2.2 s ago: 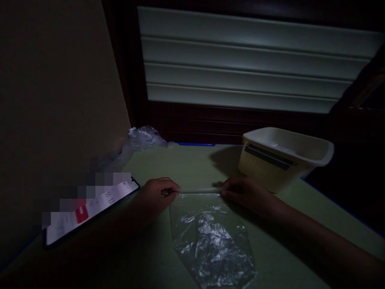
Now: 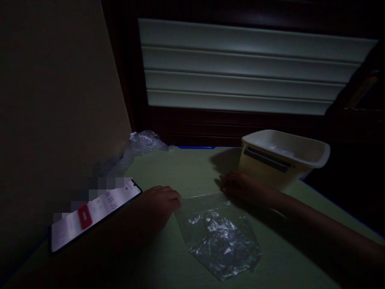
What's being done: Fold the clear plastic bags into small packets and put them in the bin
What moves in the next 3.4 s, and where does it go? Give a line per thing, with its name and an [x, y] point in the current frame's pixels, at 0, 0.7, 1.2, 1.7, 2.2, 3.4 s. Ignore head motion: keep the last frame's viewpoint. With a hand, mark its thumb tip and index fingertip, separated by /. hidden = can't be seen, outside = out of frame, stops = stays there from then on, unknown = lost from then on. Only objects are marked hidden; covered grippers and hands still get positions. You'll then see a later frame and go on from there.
clear plastic bag: [218, 234] [220, 231] [219, 223] [214, 225] [217, 229] [222, 228]
left hand: [171, 206]/[179, 212] [182, 203]/[184, 193] [186, 209]/[183, 205] [182, 202]/[182, 201] [181, 206]/[185, 210] [186, 218]/[188, 226]
right hand: [224, 189]/[223, 192] [226, 191]/[228, 195] [231, 183]/[231, 186] [223, 203]/[221, 194] [226, 200]/[226, 202] [239, 201]/[226, 199]

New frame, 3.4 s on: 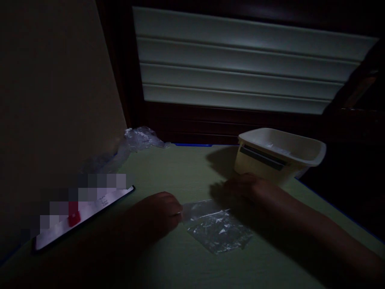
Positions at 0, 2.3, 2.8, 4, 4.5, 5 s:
clear plastic bag: [215, 226] [204, 209] [204, 209] [199, 218] [200, 212] [205, 207]
left hand: [179, 216]/[181, 224] [186, 203]/[181, 205] [183, 204]/[178, 206] [180, 212]/[187, 217] unknown
right hand: [233, 199]/[220, 197] [228, 192]/[231, 199] [225, 207]/[222, 198] [218, 288]/[196, 224] [222, 254]/[207, 209] [218, 210]/[213, 181]

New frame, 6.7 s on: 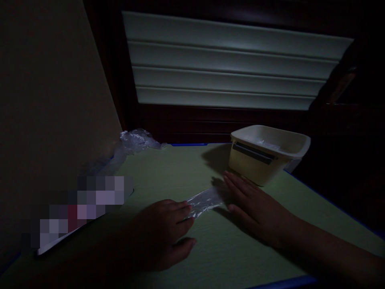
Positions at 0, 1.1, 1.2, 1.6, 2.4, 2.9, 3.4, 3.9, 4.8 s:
clear plastic bag: [205, 201] [205, 198] [203, 198] [192, 195] [195, 204] [194, 195] [198, 198] [195, 199] [193, 190]
left hand: [196, 238]/[196, 225] [192, 236]/[195, 224] [192, 236]/[194, 223] [197, 249]/[195, 237] [182, 214]/[196, 209] [188, 211]/[192, 215] [189, 206]/[185, 217] [184, 206]/[184, 212] unknown
right hand: [226, 209]/[221, 181] [231, 202]/[225, 186] [230, 198]/[225, 189] [205, 217]/[199, 217] [207, 210]/[201, 217] [210, 215]/[202, 211] [203, 209]/[207, 215] [205, 210]/[205, 206] [205, 218]/[191, 206]

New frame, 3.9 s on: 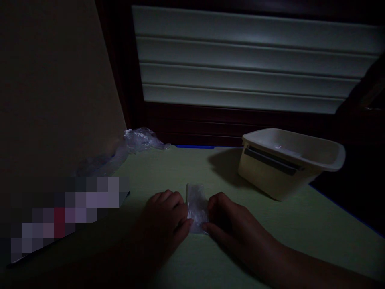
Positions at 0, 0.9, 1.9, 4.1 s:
clear plastic bag: [197, 210] [194, 201] [197, 209] [190, 230]
right hand: [208, 225]/[208, 221] [207, 239]/[191, 220] [212, 228]/[204, 228] [204, 252]/[192, 255]

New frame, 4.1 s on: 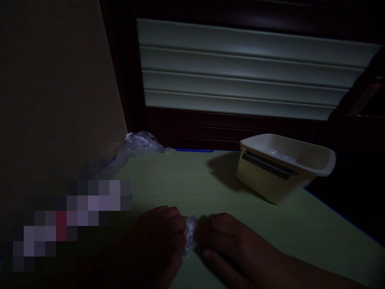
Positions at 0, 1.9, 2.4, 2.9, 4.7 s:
clear plastic bag: [191, 233] [198, 221] [201, 227] [214, 203] hidden
right hand: [205, 253]/[192, 257] [202, 227]/[212, 220] [203, 221]/[208, 219] [220, 192]/[215, 197] [263, 169]/[260, 166]

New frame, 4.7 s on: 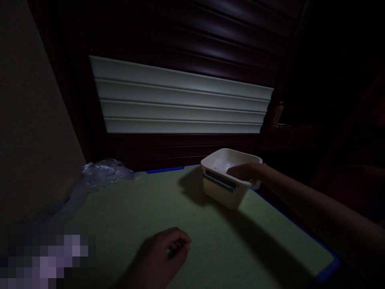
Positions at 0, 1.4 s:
left hand: [185, 247]/[188, 248] [81, 207]/[86, 210]
right hand: [223, 182]/[222, 179] [171, 217]/[165, 211]

